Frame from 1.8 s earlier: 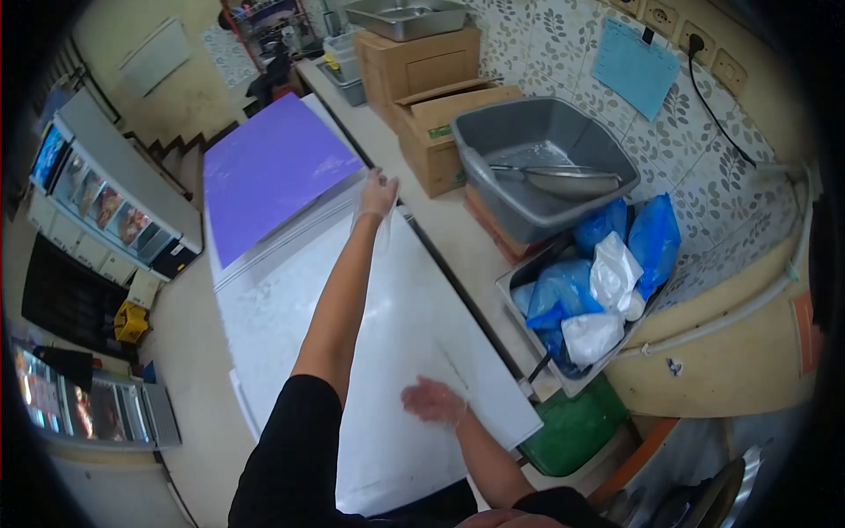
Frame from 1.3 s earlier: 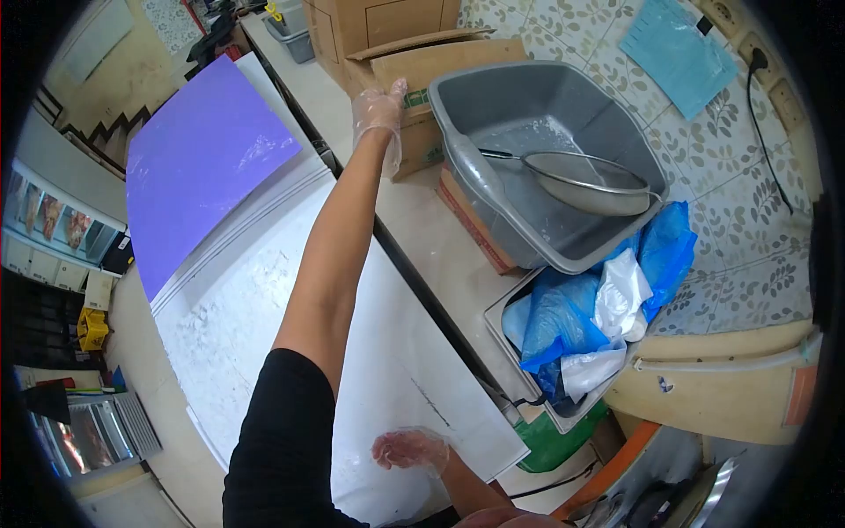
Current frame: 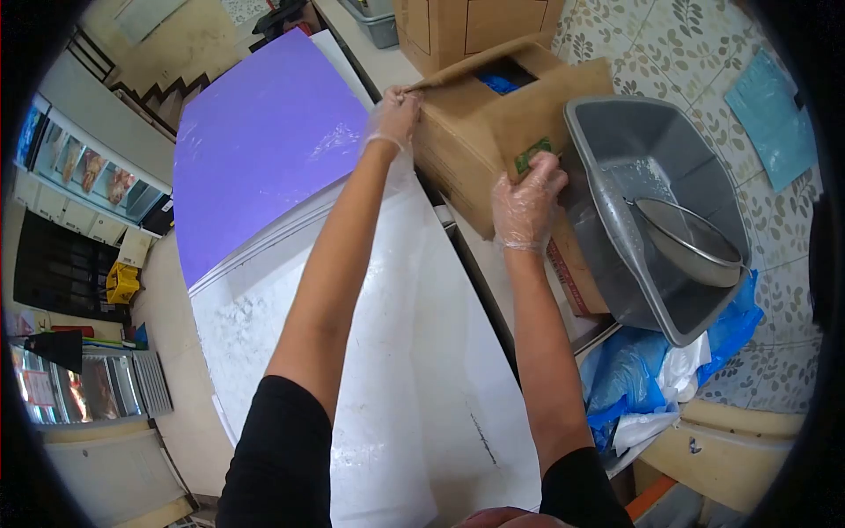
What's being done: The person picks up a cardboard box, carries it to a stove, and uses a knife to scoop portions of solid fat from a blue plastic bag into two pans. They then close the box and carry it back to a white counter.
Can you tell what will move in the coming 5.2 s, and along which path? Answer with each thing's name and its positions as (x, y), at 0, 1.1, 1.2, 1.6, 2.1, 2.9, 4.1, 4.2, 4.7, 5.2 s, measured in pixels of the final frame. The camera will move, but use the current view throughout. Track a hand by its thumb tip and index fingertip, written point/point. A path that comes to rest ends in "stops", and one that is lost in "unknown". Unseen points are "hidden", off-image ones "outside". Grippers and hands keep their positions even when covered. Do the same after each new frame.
open cardboard box: (486, 137) (488, 135) (486, 135) (492, 138) (491, 142) (482, 116) (503, 129) (504, 124) (497, 118) (504, 125)
left hand: (413, 91)/(408, 99) (421, 99)/(442, 113) (424, 104)/(441, 116) (420, 103)/(427, 118) (381, 104)/(395, 134) (414, 78)/(392, 83) (461, 212)/(464, 212) (460, 210)/(467, 209) (428, 217)/(450, 203) (452, 215)/(463, 204)
right hand: (499, 172)/(536, 161) (514, 217)/(503, 217) (513, 220)/(501, 220) (530, 221)/(517, 217) (513, 219)/(497, 218) (468, 125)/(509, 81) (478, 54)/(505, 76) (486, 36)/(508, 42) outside (501, 64)/(505, 59)

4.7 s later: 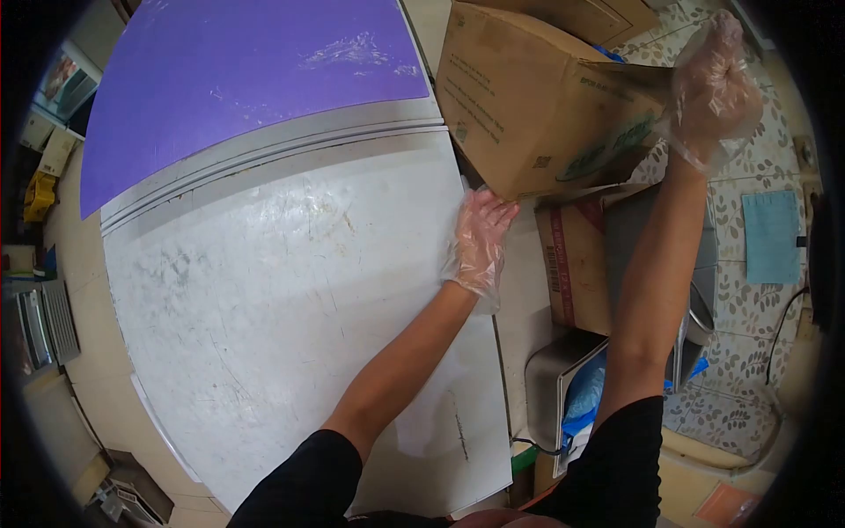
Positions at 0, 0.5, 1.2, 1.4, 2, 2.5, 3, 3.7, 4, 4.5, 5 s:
open cardboard box: (541, 103) (536, 112) (528, 67) (524, 67) (521, 90) (529, 82) (533, 75) (585, 104) (570, 105) (524, 67) (618, 86)
left hand: (468, 193)/(492, 184) (484, 195)/(494, 185) (452, 137)/(467, 124) (446, 123)/(466, 115) (479, 137)/(474, 125) (473, 153)/(455, 119) (488, 81)/(461, 54) (576, 18)/(578, 18) (567, 8)/(563, 7) outside (643, 248)/(642, 212)
right hand: (712, 41)/(709, 30) (667, 104)/(669, 101) outside outside (539, 4)/outside unknown

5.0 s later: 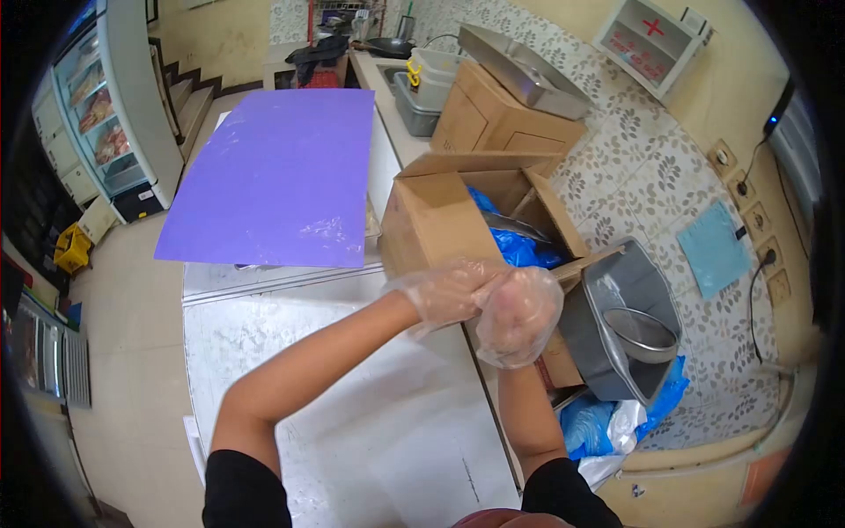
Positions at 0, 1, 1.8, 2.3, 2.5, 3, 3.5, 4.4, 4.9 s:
open cardboard box: (473, 235) (493, 241) (384, 428) (413, 478) (393, 478) outside outside outside outside
large knife with white handle: (512, 226) (512, 226) (512, 226) (512, 226) (512, 226) (512, 226) (512, 226) (512, 226) (393, 462)
left hand: (501, 287)/(510, 276) (426, 329)/(413, 322) outside outside outside/(231, 501) outside outside outside outside
right hand: (504, 282)/(507, 291) (477, 257)/(488, 295) outside (534, 517)/(544, 483) (533, 515)/(529, 479) outside outside outside outside

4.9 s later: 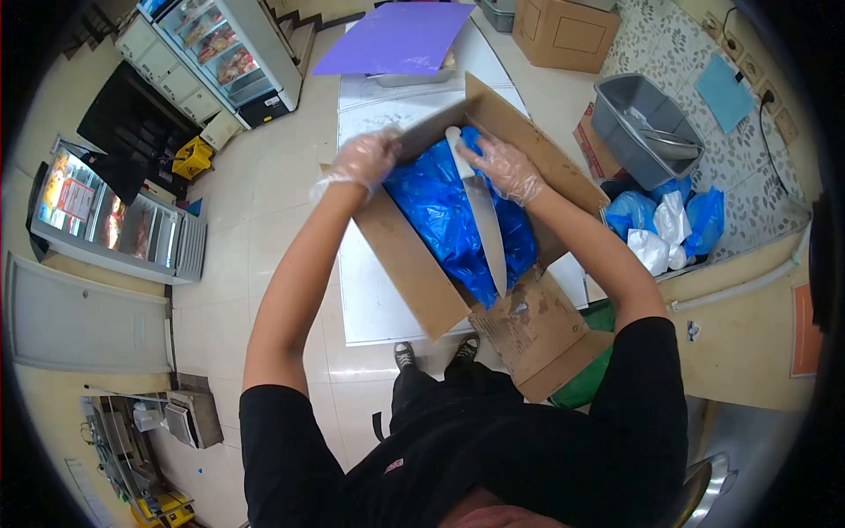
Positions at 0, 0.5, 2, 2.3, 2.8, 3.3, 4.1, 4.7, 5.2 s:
large knife with white handle: (479, 207) (487, 214) (588, 203) (601, 240) (617, 343) (648, 340) (563, 295) (588, 281) (545, 241)
blue plastic liner bag: (459, 222) (464, 216) (474, 222) (476, 225) (484, 226) (481, 218) stops
left hand: (397, 149)/(397, 130) (416, 192)/(406, 174) (458, 228)/(463, 212) (468, 212)/(483, 217) (466, 220)/(480, 220) (554, 218)/(564, 219) (444, 221)/(445, 204) (448, 215)/(443, 205) (413, 214)/(412, 211)
right hand: (486, 166)/(464, 152) (498, 168)/(495, 167) (647, 206)/(643, 202) (693, 296)/(686, 274) (644, 406)/(651, 384) (655, 417)/(662, 402) (594, 346)/(601, 334) (645, 341)/(649, 325) (615, 270)/(618, 264)

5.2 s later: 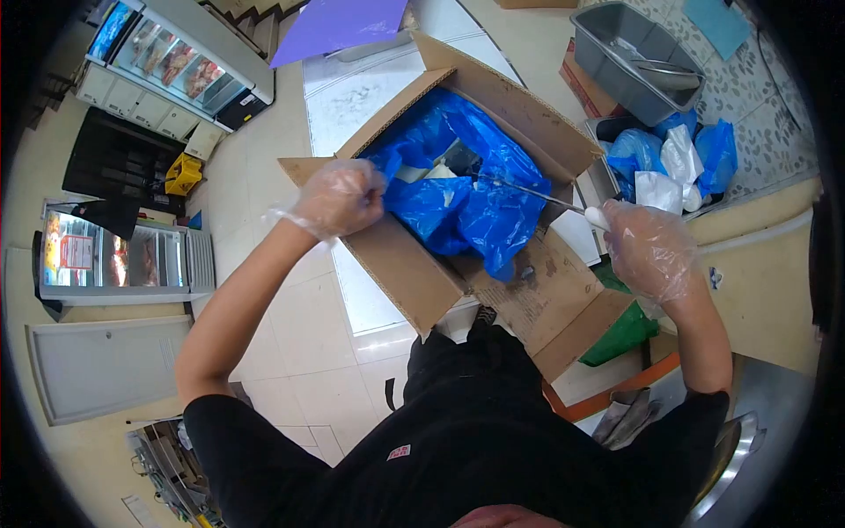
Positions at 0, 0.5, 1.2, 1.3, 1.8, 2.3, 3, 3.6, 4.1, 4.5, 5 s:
large knife with white handle: (541, 197) (583, 225) (595, 217) (584, 207) (564, 224) (502, 207) (512, 211) (513, 159) (412, 161) (400, 171) (475, 218)
blue plastic liner bag: (459, 182) (460, 176) (460, 178) (458, 179) (465, 180) (455, 192) (430, 182) (429, 187) (424, 195) (426, 193) (432, 197)
pale block of solid fat: (429, 172) (429, 172) (429, 172) (429, 172) (429, 172) (429, 172) (429, 172) (429, 172) (429, 172) (429, 172) (440, 210)
left hand: (375, 201)/(375, 198) (374, 205)/(393, 179) (396, 226)/(405, 220) (388, 232)/(396, 222) (398, 192)/(407, 179) (328, 223)/(334, 220) (332, 240)/(334, 233) (332, 244)/(346, 234) (329, 258)/(341, 259) (332, 257)/(343, 255) (340, 259)/(347, 262)
right hand: (619, 236)/(622, 227) (652, 247)/(648, 241) (684, 261)/(679, 231) (680, 252)/(674, 218) (638, 268)/(636, 254) (584, 261)/(584, 254) (594, 240)/(583, 217) (627, 161)/(568, 111) (467, 122)/(435, 108) (415, 145)/(404, 139) (482, 245)/(494, 228)

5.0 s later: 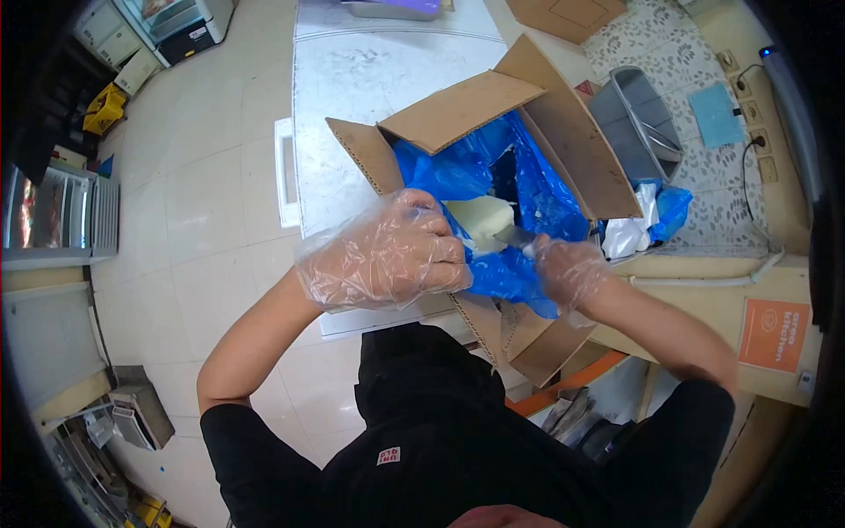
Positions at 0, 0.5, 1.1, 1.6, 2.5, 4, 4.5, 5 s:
open cardboard box: (482, 201) (482, 201) (482, 201) (482, 201) (444, 210) (433, 289) (435, 293) (452, 303)
large knife with white handle: (518, 238) (531, 287) (536, 291) (537, 284) (483, 383) stops
blue plastic liner bag: (499, 211) (498, 218) (492, 222) (507, 220) (407, 276) stops
pale block of solid fat: (482, 220) (480, 231) (480, 230) (480, 229) (440, 297) stops
left hand: (431, 276)/(464, 286) (474, 312)/(481, 288) (471, 319)/(480, 293) (471, 288)/(489, 273) (335, 184)/(338, 175) (545, 157)/(551, 162) (563, 167)/(556, 159) (633, 237)/(622, 233)
right hand: (540, 270)/(546, 255) (532, 307)/(534, 296) (533, 315)/(544, 309) (532, 303)/(536, 298) (465, 320)/(456, 312) (437, 349)/(431, 338) (437, 375)/(432, 364) (410, 378)/(408, 365)

